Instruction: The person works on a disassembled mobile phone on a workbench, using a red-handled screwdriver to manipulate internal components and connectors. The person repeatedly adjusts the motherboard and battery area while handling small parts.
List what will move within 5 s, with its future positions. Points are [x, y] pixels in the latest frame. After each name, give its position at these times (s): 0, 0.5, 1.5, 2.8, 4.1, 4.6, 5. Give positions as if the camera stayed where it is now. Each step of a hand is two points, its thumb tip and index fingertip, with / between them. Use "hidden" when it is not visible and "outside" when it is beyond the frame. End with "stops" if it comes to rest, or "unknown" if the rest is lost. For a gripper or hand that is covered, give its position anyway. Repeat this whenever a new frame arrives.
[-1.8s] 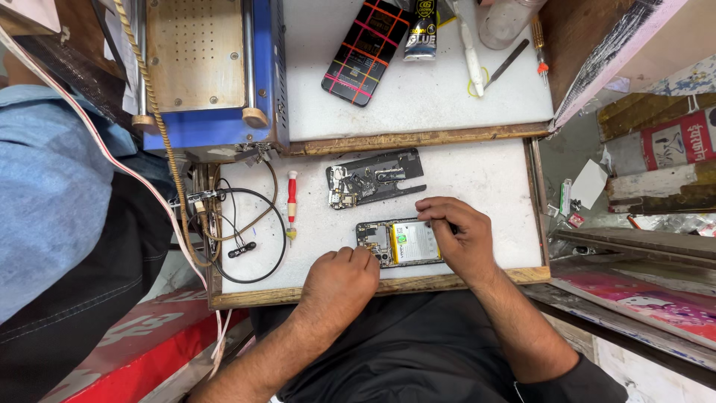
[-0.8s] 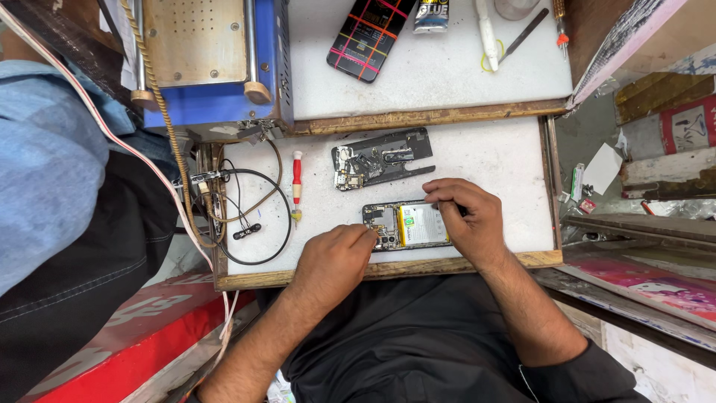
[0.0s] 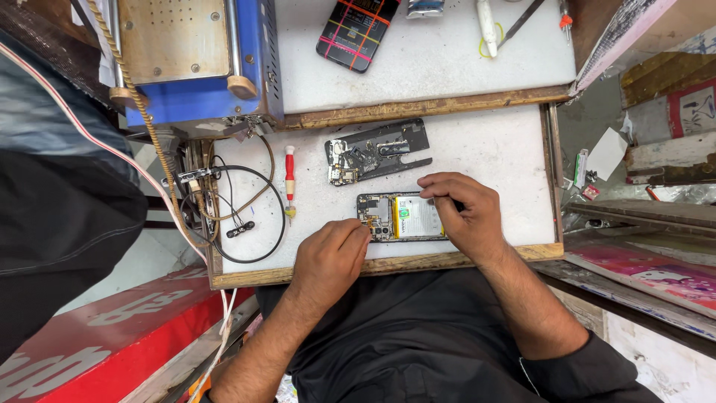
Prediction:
left hand: [368, 238]/[364, 230] [369, 241]/[362, 231] [371, 241]/[376, 227] [375, 244]/[380, 228] [376, 241]/[388, 229] stops

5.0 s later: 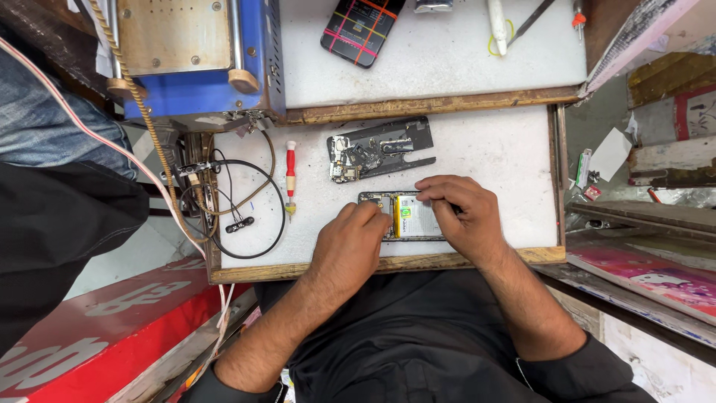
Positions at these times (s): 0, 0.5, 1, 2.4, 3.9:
opened phone with exposed battery and motherboard: [407, 216] [407, 216] [407, 216] [403, 218] [410, 189]
left hand: [379, 235]/[386, 223] [380, 227]/[383, 219] [371, 199]/[370, 193] [358, 261]/[360, 240] [380, 161]/[377, 152]
right hand: [438, 195]/[422, 197] [438, 195]/[422, 198] [438, 197]/[422, 197] [408, 238]/[400, 200] [409, 185]/[415, 168]

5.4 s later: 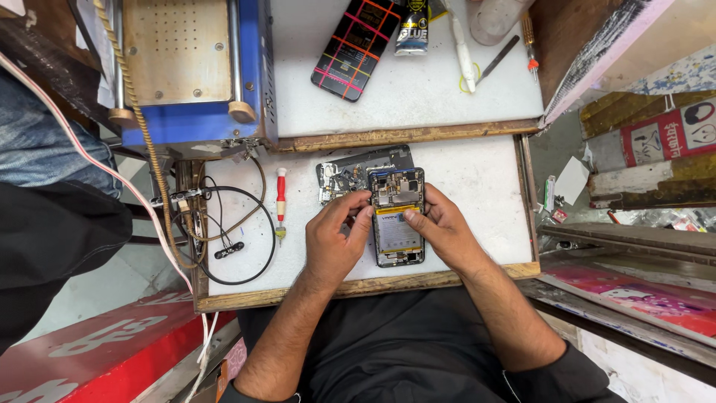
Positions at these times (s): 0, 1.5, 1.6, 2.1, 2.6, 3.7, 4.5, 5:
opened phone with exposed battery and motherboard: [398, 217] [400, 216] [400, 216] [401, 215] [402, 218] [403, 222] [410, 226] [402, 225]
left hand: [371, 210]/[366, 192] [392, 214]/[390, 201] [393, 212]/[391, 205] [399, 225]/[406, 201] [406, 210]/[403, 199] [386, 236]/[389, 205] [386, 224]/[384, 220] [384, 219]/[382, 214]

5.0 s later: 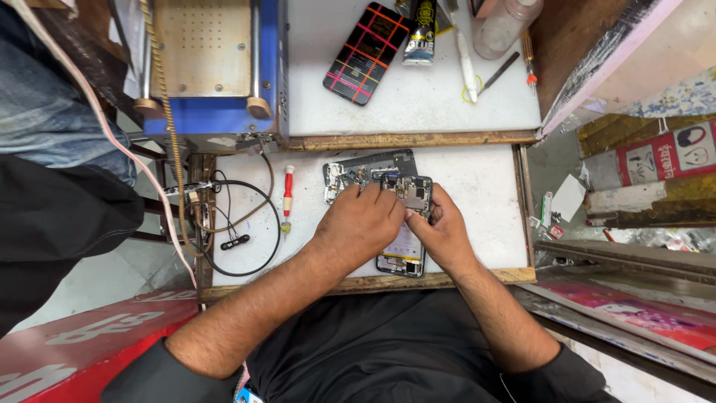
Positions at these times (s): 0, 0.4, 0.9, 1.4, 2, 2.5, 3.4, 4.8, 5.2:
left hand: [388, 217]/[387, 212] [371, 221]/[372, 209] [341, 217]/[339, 202] [246, 144]/[233, 135] [360, 213]/[359, 205] [378, 211]/[378, 197] [377, 205]/[374, 194] [379, 208]/[373, 196] [378, 215]/[372, 214]

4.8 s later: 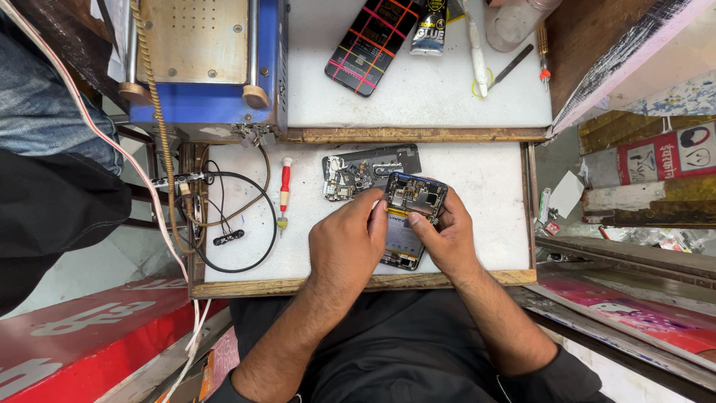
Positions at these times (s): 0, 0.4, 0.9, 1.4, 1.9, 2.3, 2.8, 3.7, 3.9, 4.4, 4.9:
opened phone with exposed battery and motherboard: [409, 221] [407, 222] [407, 221] [406, 221] [405, 221] [402, 223] [401, 223] [413, 227] [416, 233] stops
red-handled screwdriver: [284, 194] [284, 194] [284, 194] [284, 194] [284, 194] [284, 194] [284, 194] [299, 199] [302, 198] [295, 198] [361, 234]
thin metal pry blade: hidden hidden [373, 203] [381, 199] [360, 201] [344, 204] [324, 206] [323, 227] stops
left hand: [384, 205]/[378, 192] [383, 212]/[377, 212] [380, 202]/[378, 196] [378, 198]/[381, 195] [377, 200]/[378, 200] [370, 202]/[370, 202] [320, 208]/[321, 204] [326, 229]/[327, 222] [317, 213]/[311, 195] [301, 202]/[294, 191] [368, 240]/[356, 217]
right hand: [413, 217]/[419, 187] [412, 218]/[417, 186] [412, 218]/[416, 192] [413, 216]/[417, 183] [411, 214]/[414, 181] [406, 216]/[411, 175] [404, 216]/[413, 170] [405, 216]/[394, 169] [398, 230]/[370, 185] [402, 242]/[386, 215] [404, 249]/[396, 232]

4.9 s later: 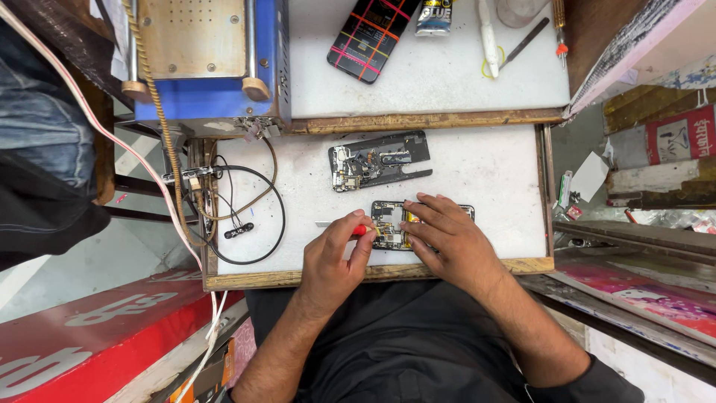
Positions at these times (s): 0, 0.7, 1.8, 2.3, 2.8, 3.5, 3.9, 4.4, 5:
red-handled screwdriver: [362, 229] [370, 228] hidden hidden hidden [350, 214] [337, 203] [331, 214] [307, 214]
left hand: [373, 234]/[359, 211] [380, 231]/[366, 207] [379, 241]/[403, 222] [385, 230]/[397, 208] [390, 232]/[393, 211] [362, 216]/[345, 187] [345, 203]/[319, 178] [337, 214]/[316, 186] [312, 219]/[283, 195]
right hand: [412, 242]/[403, 225] [412, 241]/[403, 225] [415, 242]/[407, 224] [416, 241]/[406, 224] [416, 242]/[406, 226] [414, 243]/[407, 228] [389, 218]/[386, 199] [386, 194]/[379, 176] [430, 233]/[416, 218]

